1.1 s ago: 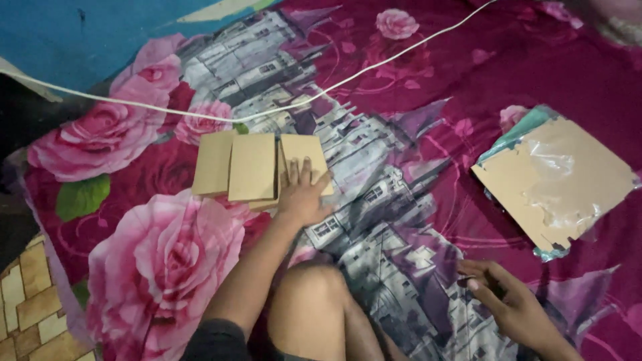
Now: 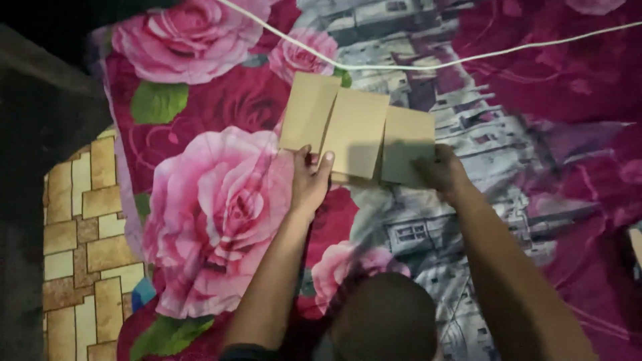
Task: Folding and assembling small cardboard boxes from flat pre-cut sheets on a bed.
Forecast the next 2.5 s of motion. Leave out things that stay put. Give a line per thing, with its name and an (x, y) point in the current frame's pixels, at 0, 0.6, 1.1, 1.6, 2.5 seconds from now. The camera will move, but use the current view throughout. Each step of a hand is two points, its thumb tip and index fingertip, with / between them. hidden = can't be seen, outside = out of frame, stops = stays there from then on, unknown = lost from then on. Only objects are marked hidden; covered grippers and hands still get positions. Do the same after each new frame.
folded brown cardboard box blank: (355, 133) (355, 133) (365, 141) (394, 120) (421, 137)
folded brown cardboard box blank: (308, 112) (308, 112) (308, 112) (308, 112) (331, 110)
left hand: (333, 155)/(310, 147) (316, 147)/(303, 141) (357, 163)/(335, 163) (371, 152)/(354, 142) (349, 154)/(314, 118)
right hand: (411, 158)/(422, 151) (428, 177)/(441, 161) (425, 179)/(439, 162) (411, 156)/(422, 141) (463, 157)/(461, 152)

